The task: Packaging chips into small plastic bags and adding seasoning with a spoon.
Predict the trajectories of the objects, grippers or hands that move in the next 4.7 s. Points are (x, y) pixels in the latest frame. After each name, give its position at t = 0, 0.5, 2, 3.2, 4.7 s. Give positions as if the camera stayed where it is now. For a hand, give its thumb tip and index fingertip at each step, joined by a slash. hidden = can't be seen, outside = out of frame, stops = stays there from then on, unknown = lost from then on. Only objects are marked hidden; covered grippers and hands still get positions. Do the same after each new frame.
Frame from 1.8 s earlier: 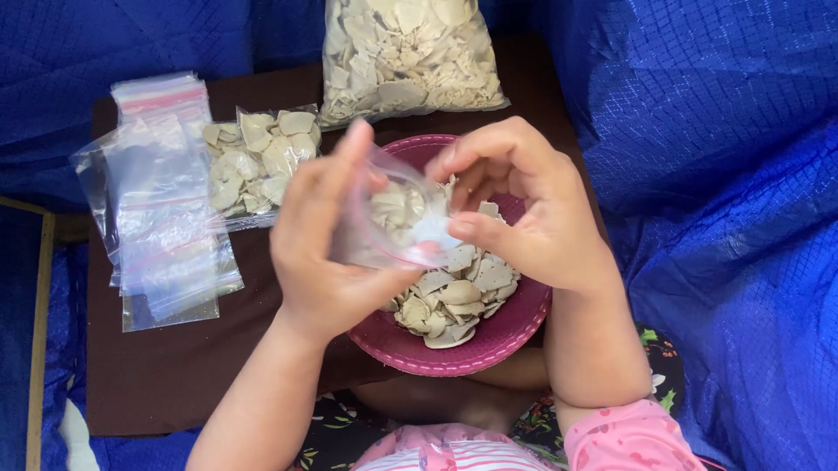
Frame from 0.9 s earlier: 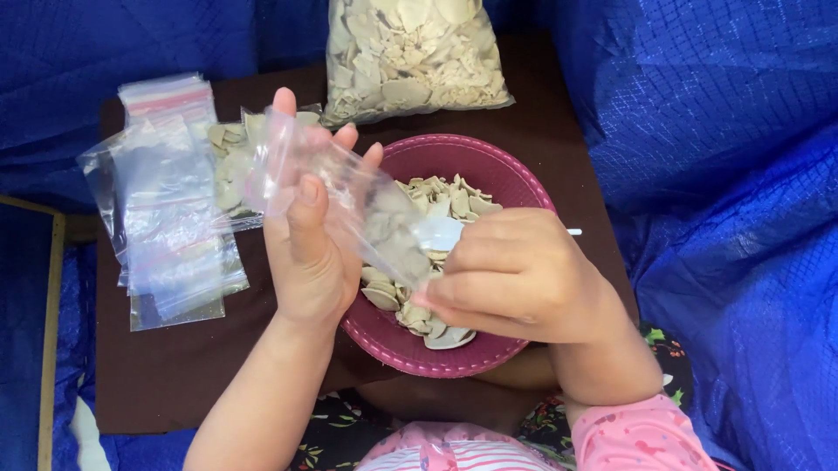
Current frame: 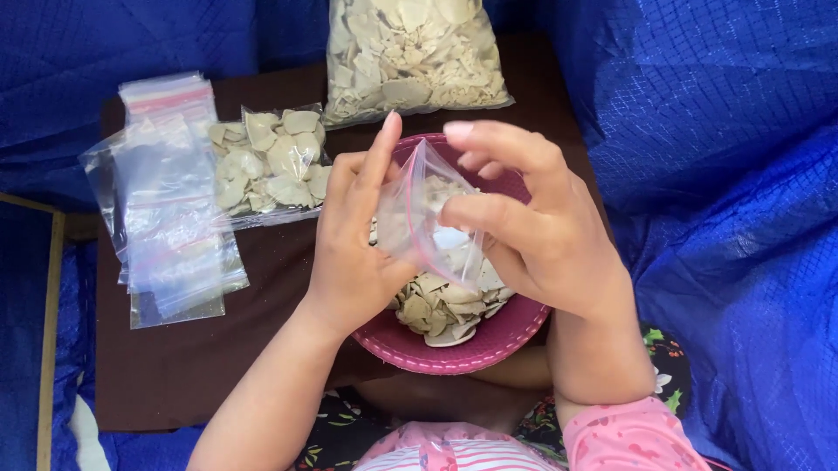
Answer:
small clear zip bag with red seal: (429, 216) (447, 189) (391, 148) (399, 183) (392, 165)
white plastic spoon: (456, 235) (456, 235) (456, 235) (454, 254) (429, 328)
left hand: (441, 237)/(394, 125) (410, 236)/(373, 108) (419, 156)/(374, 80) (476, 221)/(366, 90) (453, 183)/(373, 90)
right hand: (463, 216)/(447, 208) (507, 216)/(499, 218) (490, 234)/(482, 191) (512, 255)/(486, 232) (477, 328)/(468, 313)

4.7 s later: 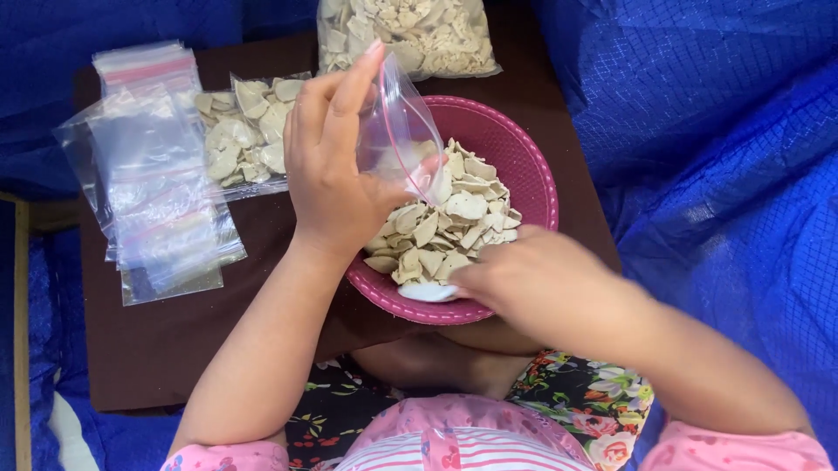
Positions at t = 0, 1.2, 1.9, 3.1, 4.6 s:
small clear zip bag with red seal: (397, 131) (393, 151) (410, 158) (411, 176) (433, 146)
white plastic spoon: (440, 292) (406, 228) (495, 195) (534, 219) (475, 208)
left hand: (456, 148)/(377, 51) (452, 219)/(380, 62) (464, 227)/(404, 70) (481, 274)/(422, 80) (471, 187)/(427, 73)
right hand: (480, 295)/(469, 282) (482, 183)/(458, 158) (546, 204)/(521, 181) (559, 216)/(563, 208) (490, 212)/(486, 206)

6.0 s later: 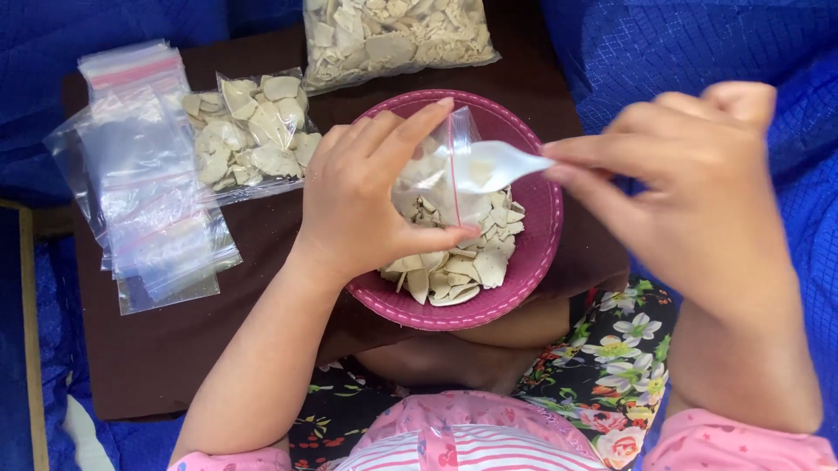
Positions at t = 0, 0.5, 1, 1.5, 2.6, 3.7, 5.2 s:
small clear zip bag with red seal: (439, 170) (439, 182) (444, 183) (445, 194) (405, 115) (346, 127) (340, 127)
white plastic spoon: (521, 164) (481, 182) (506, 202) (486, 184) (460, 124) (413, 123) (524, 212)
left hand: (478, 226)/(449, 106) (485, 222)/(451, 107) (488, 227)/(452, 102) (491, 240)/(459, 103) (238, 108)/(319, 48) (259, 129)/(323, 45) (242, 101)/(326, 58)
right hand: (543, 174)/(545, 159) (489, 190)/(481, 152) (530, 209)/(550, 184) (486, 184)/(472, 175) (519, 114)/(496, 111) (459, 140)/(450, 118) (545, 203)/(527, 218)

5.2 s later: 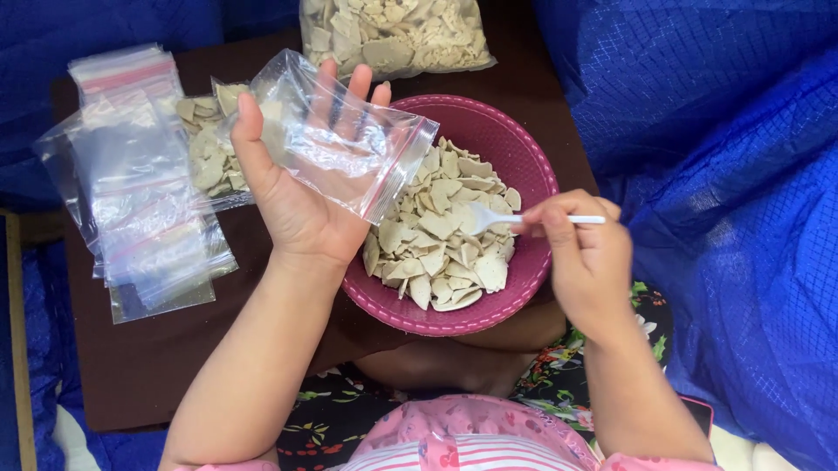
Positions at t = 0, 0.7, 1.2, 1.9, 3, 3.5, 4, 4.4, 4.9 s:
small clear zip bag with red seal: (338, 135) (338, 135) (339, 136) (350, 138) (352, 146) (324, 142) (359, 145) (390, 153) (397, 162)
white plastic spoon: (521, 218) (531, 207) (545, 201) (495, 187) (512, 226) (480, 252) (540, 227) (559, 212) (481, 205)
left hand: (239, 110)/(324, 66) (232, 112)/(323, 67) (227, 115)/(322, 67) (233, 113)/(333, 65) (241, 118)/(336, 75) (193, 118)/(298, 72) (244, 128)/(335, 73) (279, 130)/(370, 97) (287, 134)/(353, 91)
right hand: (542, 209)/(524, 224) (586, 195)/(561, 205) (620, 190)/(593, 199) (558, 159)/(536, 174) (533, 208)/(512, 228) (499, 243)/(479, 261) (614, 217)/(584, 228) (643, 202)/(605, 216) (527, 202)/(503, 214)

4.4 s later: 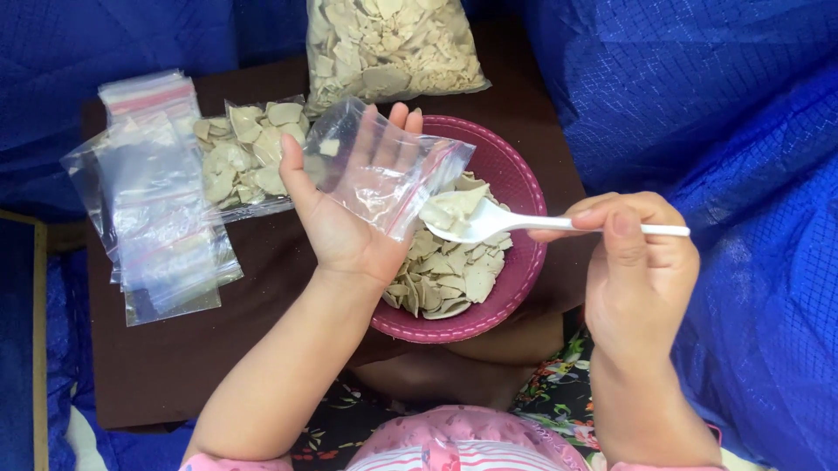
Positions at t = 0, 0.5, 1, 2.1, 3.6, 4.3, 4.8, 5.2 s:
small clear zip bag with red seal: (386, 166) (393, 175) (378, 161) (411, 150) (415, 156) (418, 207) (441, 211) (435, 260)
white plastic spoon: (543, 222) (469, 216) (451, 173) (469, 133) (479, 163) (482, 217) (509, 219) (510, 255)
left hand: (282, 144)/(368, 114) (289, 148)/(352, 109) (278, 141)/(335, 104) (358, 142)/(374, 77) (323, 150)/(370, 81) (317, 192)/(401, 150) (336, 175)/(379, 133) (309, 155)/(367, 124)
right hand: (620, 214)/(587, 227) (511, 213)/(490, 224) (484, 177)/(473, 182) (537, 146)/(502, 143) (536, 175)/(511, 166) (541, 254)/(506, 238) (555, 261)/(532, 238) (588, 285)/(548, 267)

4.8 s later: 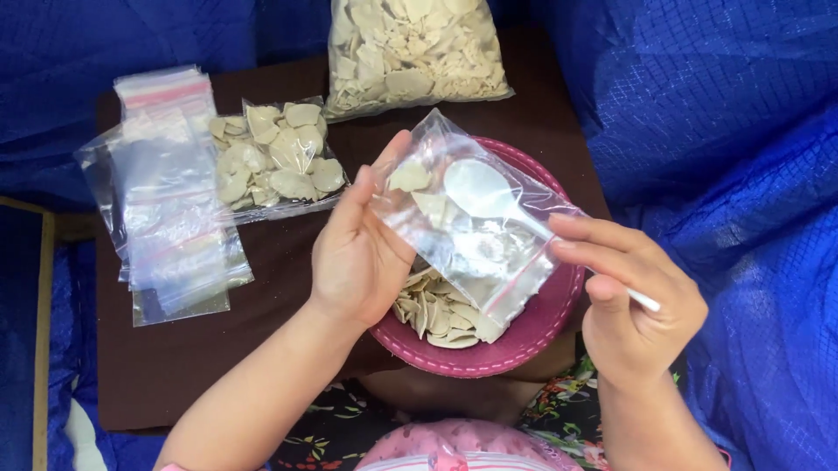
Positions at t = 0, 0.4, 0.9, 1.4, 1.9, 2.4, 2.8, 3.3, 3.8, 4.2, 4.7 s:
small clear zip bag with red seal: (469, 220) (460, 269) (480, 266) (432, 156) (394, 207) (396, 202) (387, 203) (375, 203) (375, 196) (377, 195) (392, 191)
white plastic spoon: (540, 232) (539, 268) (555, 262) (511, 158) (466, 233) (510, 271) (575, 266) (574, 249) (578, 236) (522, 247) (516, 238)
left hand: (363, 178)/(408, 137) (338, 158)/(396, 127) (382, 179)/(366, 113) (294, 204)/(430, 139) (338, 171)/(381, 135) (362, 171)/(380, 131) (334, 165)/(365, 142) (300, 171)/(346, 147) (325, 170)/(351, 143) (346, 174)/(355, 137) (379, 183)/(395, 155)
right hand: (588, 278)/(562, 251) (623, 305)/(577, 282) (638, 299)/(592, 269) (586, 201)/(546, 162) (492, 271)/(477, 248) (575, 295)/(535, 288) (604, 279)/(586, 288) (578, 254)/(581, 259) (610, 227)/(586, 251) (531, 246)/(524, 255) (549, 248)/(539, 221)

